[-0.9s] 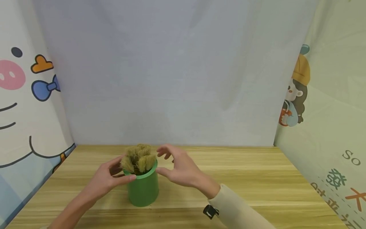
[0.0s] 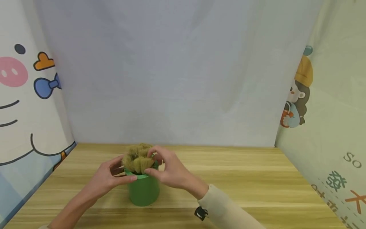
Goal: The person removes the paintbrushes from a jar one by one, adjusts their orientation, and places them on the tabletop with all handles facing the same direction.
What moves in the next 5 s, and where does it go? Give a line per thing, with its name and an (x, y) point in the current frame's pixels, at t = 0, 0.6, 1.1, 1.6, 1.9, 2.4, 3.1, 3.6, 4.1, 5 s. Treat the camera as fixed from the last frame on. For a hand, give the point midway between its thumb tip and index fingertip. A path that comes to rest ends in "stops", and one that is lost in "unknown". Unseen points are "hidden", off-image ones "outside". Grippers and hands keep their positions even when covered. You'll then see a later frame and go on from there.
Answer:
narrow paintbrush with orange handle: (148, 163) (147, 162) (147, 161) (152, 143) (161, 141) (175, 159) (181, 177) (178, 182) (177, 187) (178, 189)
right hand: (146, 162) (145, 158) (148, 143) (153, 123) (162, 119) (175, 135) (178, 152) (176, 157) (175, 162) (175, 167)

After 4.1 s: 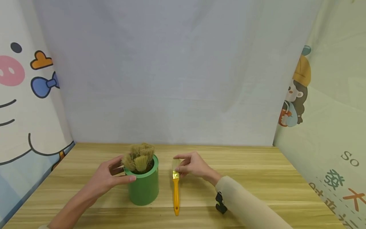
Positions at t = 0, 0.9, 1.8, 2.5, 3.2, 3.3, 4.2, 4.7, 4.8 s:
right hand: (174, 161) (174, 167) (176, 168) (176, 166) (158, 161) (154, 161) (139, 161) stops

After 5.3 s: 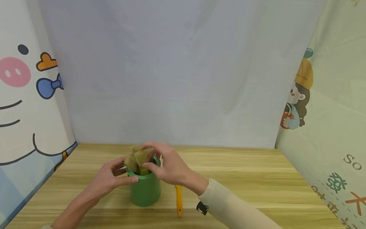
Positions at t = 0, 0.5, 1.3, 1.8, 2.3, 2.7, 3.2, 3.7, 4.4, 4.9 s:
narrow paintbrush with orange handle: (143, 164) (148, 162) (164, 137) (181, 156) (189, 173) (193, 185) (195, 190) stops
right hand: (142, 154) (148, 141) (167, 117) (183, 133) (189, 149) (192, 161) (193, 166) (190, 167) stops

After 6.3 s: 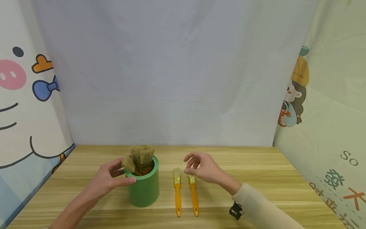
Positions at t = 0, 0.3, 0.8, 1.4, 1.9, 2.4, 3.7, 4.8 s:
wide paintbrush with orange handle: (146, 163) (146, 163) (146, 163) (144, 164) (143, 164) (143, 165) (147, 159) (166, 140)
right hand: (182, 164) (172, 162) (157, 157) (149, 156) (145, 156) (145, 155) (147, 142) (168, 119)

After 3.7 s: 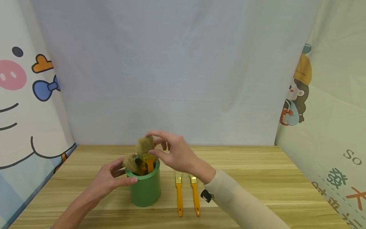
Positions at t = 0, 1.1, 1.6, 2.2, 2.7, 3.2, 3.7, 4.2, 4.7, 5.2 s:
wide paintbrush with orange handle: (149, 159) (167, 140) (181, 154) (196, 168) (206, 178) (210, 183) (209, 187) stops
right hand: (148, 142) (169, 119) (181, 132) (193, 145) (203, 154) (206, 159) (205, 164) (203, 166) stops

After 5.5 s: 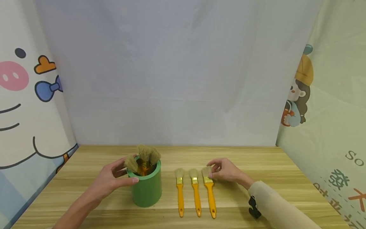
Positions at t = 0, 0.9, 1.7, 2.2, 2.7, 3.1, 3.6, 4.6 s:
right hand: (204, 168) (204, 168) (204, 172) (195, 180) (176, 170) (159, 156) (151, 152) (149, 149)

